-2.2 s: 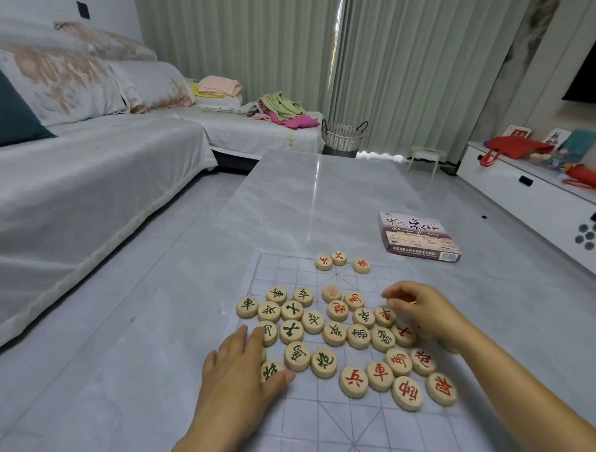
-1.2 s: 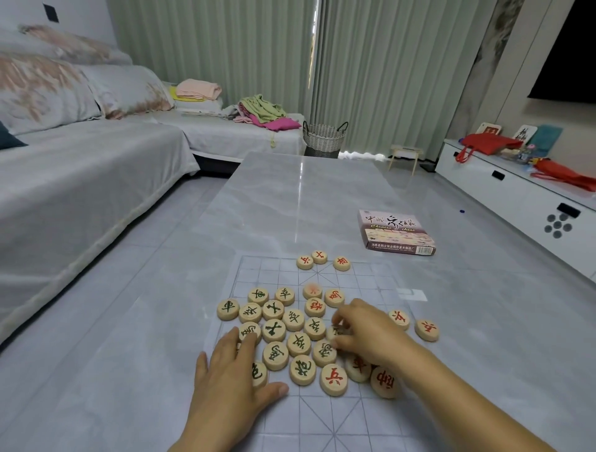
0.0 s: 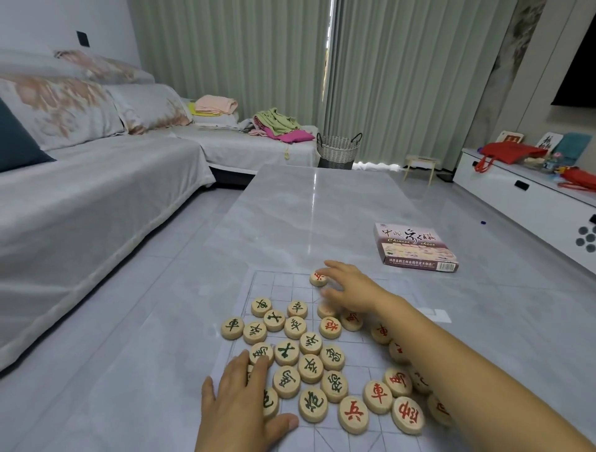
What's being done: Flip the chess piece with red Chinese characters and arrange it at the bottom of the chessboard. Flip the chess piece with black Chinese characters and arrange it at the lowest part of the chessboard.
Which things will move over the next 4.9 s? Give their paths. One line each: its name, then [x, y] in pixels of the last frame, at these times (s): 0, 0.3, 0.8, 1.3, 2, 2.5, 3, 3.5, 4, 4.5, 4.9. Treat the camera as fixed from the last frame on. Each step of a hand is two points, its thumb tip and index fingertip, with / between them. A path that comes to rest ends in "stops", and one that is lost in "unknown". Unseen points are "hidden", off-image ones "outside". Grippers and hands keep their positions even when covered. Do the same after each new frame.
black 將 chess piece: hidden hidden hidden hidden [245, 378] [245, 378] [245, 379] [239, 376] outside outside outside
black 炮 chess piece: [313, 404] [313, 404] [317, 416] [308, 391] [305, 388] stops
red 相 chess piece: [445, 412] [446, 413] [449, 415] [470, 395] stops
red 兵 chess piece: [353, 414] [353, 414] [353, 414] [364, 374] hidden hidden hidden [373, 360] stops
left hand: [299, 405]/[267, 337] [295, 400]/[262, 335] [328, 428]/[285, 337] [329, 402]/[273, 339] [269, 395]/[242, 357] [246, 374]/[240, 350] [245, 375]/[239, 356] [249, 368]/[232, 358] outside outside [263, 350]/[265, 334]
right hand: [320, 288]/[316, 269] [318, 314]/[314, 299] [349, 449]/[341, 364] [383, 366]/[369, 345] [368, 367]/[362, 350] [368, 369]/[365, 353] [366, 366]/[362, 353] [273, 384]/[271, 362] outside outside outside

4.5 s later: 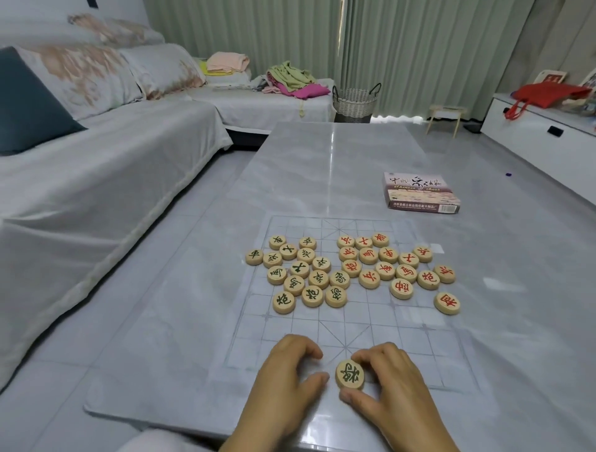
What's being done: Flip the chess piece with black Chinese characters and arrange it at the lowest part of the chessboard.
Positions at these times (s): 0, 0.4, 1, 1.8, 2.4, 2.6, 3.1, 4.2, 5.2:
black 士 chess piece: [300, 269] [300, 269] [331, 288] [382, 376] stops
black 士 chess piece: [288, 251] [288, 251] [288, 251] [288, 251] [288, 251] [288, 251] [288, 245] [313, 369] [314, 369]
left hand: [333, 373]/[325, 361] [278, 269]/[280, 258] [336, 291]/[331, 254] [354, 389]/[355, 348] [358, 394]/[355, 346] [319, 299]/[320, 279] [290, 242]/[287, 232] [316, 378]/[329, 344] [290, 297]/[286, 274]
right hand: [344, 398]/[342, 352] [340, 388]/[344, 364] [359, 353]/[354, 334] [380, 394]/[370, 346] [369, 396]/[373, 368] [367, 404]/[370, 370] [368, 397]/[368, 351] [377, 395]/[371, 350] [372, 418]/[372, 357]

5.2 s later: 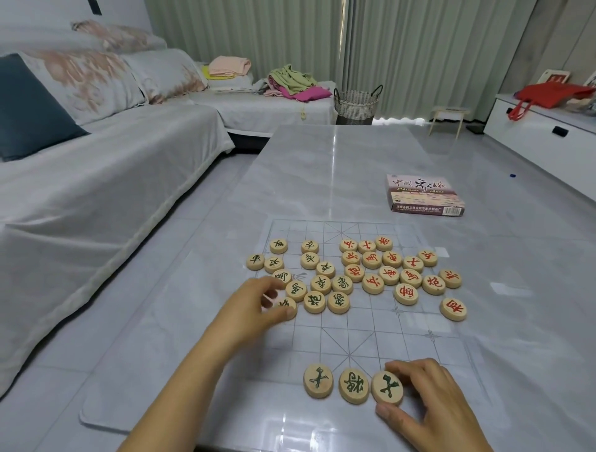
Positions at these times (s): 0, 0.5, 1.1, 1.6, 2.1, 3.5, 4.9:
black 象 chess piece: [338, 302] [338, 302] [400, 333] [422, 362] [425, 374] [420, 392] hidden
black 象 chess piece: [342, 284] [342, 284] [342, 284] [312, 318] [273, 361] [285, 375] [286, 377]
left hand: [293, 304]/[289, 280] [291, 321]/[274, 280] [276, 289]/[276, 270] [337, 272]/[350, 268] [291, 355]/[285, 340] [295, 387]/[295, 354] [259, 294]/[251, 276]
right hand: [379, 433]/[378, 367] [344, 312]/[341, 284] [392, 339]/[395, 323] [416, 378]/[421, 350] [421, 391]/[420, 367] [413, 417]/[414, 381] [293, 285]/[303, 273]

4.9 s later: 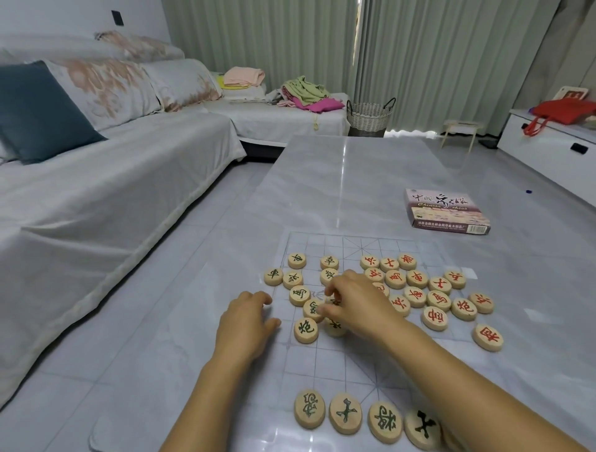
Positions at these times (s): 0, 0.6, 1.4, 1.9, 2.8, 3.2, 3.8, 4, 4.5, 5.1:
black 馬 chess piece: [314, 308] [361, 284] [490, 423] [492, 431] [497, 437] stops
black 馬 chess piece: [300, 294] [296, 296] [266, 388] [274, 398] stops
black 車 chess piece: [296, 260] [296, 260] [296, 260] [296, 260] [296, 260] [296, 260] [296, 260] [296, 260] [309, 243] [489, 386]
black 車 chess piece: [273, 276] [273, 276] [273, 276] [273, 276] [273, 276] [273, 276] [273, 276] [273, 276] [273, 276] [257, 292]
left hand: [278, 312]/[269, 292] [292, 301]/[301, 282] [265, 408]/[275, 370] [273, 409]/[285, 380] [280, 415]/[286, 375] [293, 412]/[276, 361] [314, 353]/[302, 303] [312, 342]/[301, 298] [305, 330]/[297, 297] [265, 293]/[262, 285]
right hand: [315, 304]/[325, 292] [349, 284]/[360, 278] [480, 439]/[471, 398] [476, 451]/[477, 418] outside/[486, 426] outside/[482, 405] [389, 292]/[384, 280] [339, 251]/[329, 240] [304, 247]/[304, 235] [480, 398]/[473, 361]

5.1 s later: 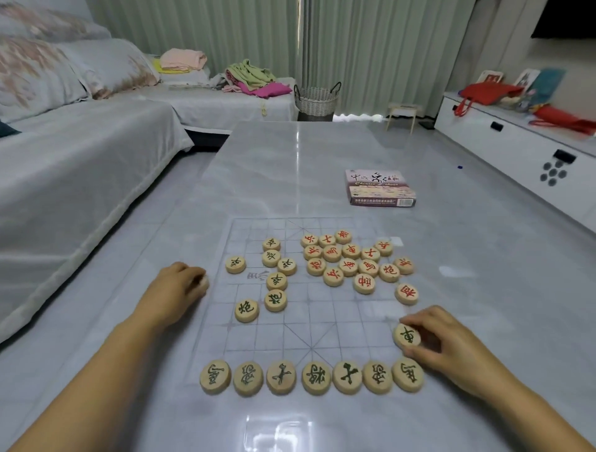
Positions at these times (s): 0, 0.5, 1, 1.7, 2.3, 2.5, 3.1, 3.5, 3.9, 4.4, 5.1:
black 車 chess piece: [406, 336] [435, 363] [441, 375] [437, 370] [440, 372] stops
black 車 chess piece: [199, 281] [159, 380] [169, 388] [175, 384] [180, 384] stops
black 炮 chess piece: [275, 299] [275, 299] [275, 299] [275, 299] [275, 299] [275, 299] [275, 299] [275, 299] [275, 299] [275, 299] [406, 294]
black 炮 chess piece: [246, 310] [246, 310] [246, 310] [246, 310] [246, 310] [246, 310] [246, 310] [246, 310] [246, 310] [247, 313] [227, 323]
left hand: [207, 281]/[205, 274] [164, 407]/[159, 376] [176, 409]/[177, 377] [184, 402]/[191, 366] [187, 401]/[194, 365] [189, 398]/[195, 365] [190, 409]/[187, 360] [182, 411]/[187, 359] [206, 331]/[194, 308] [252, 316]/[259, 289] [224, 327]/[233, 300]
right hand: [400, 347]/[394, 317] [429, 377]/[423, 343] [455, 398]/[431, 349] [427, 387]/[431, 365] [435, 390]/[433, 366] [436, 392]/[430, 366] [436, 393]/[431, 361] [431, 397]/[426, 363] [430, 411]/[424, 353] [284, 299]/[288, 280] [395, 305]/[393, 288]

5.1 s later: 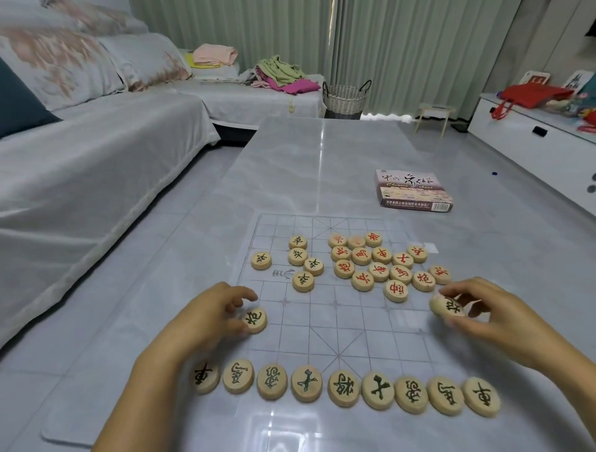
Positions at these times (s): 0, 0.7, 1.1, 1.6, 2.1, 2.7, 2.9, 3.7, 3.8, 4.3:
black 炮 chess piece: [447, 306] [427, 334] stops
red 相 chess piece: [372, 240] [372, 240] [372, 240] [372, 240] [372, 240] [372, 240] [372, 240] [372, 240] [372, 240] [367, 225]
red 帥 chess piece: [396, 290] [396, 290] [396, 290] [396, 290] [396, 290] [396, 290] [396, 290] [396, 290] [396, 290] [377, 285]
left hand: [250, 324]/[259, 297] [247, 333]/[257, 300] [260, 334]/[254, 311] [256, 332]/[261, 311] [257, 333]/[262, 309] [262, 325]/[257, 297] [261, 317]/[253, 290] [266, 299]/[259, 270] [269, 302]/[264, 273] [264, 301]/[260, 273]
right hand: [434, 317]/[433, 299] [419, 343]/[422, 321] [418, 348]/[424, 324] [419, 347]/[421, 322] [414, 341]/[423, 322] [442, 317]/[444, 303] [406, 281]/[403, 272] [441, 294]/[442, 297] [443, 298]/[442, 302] [378, 254]/[375, 254]

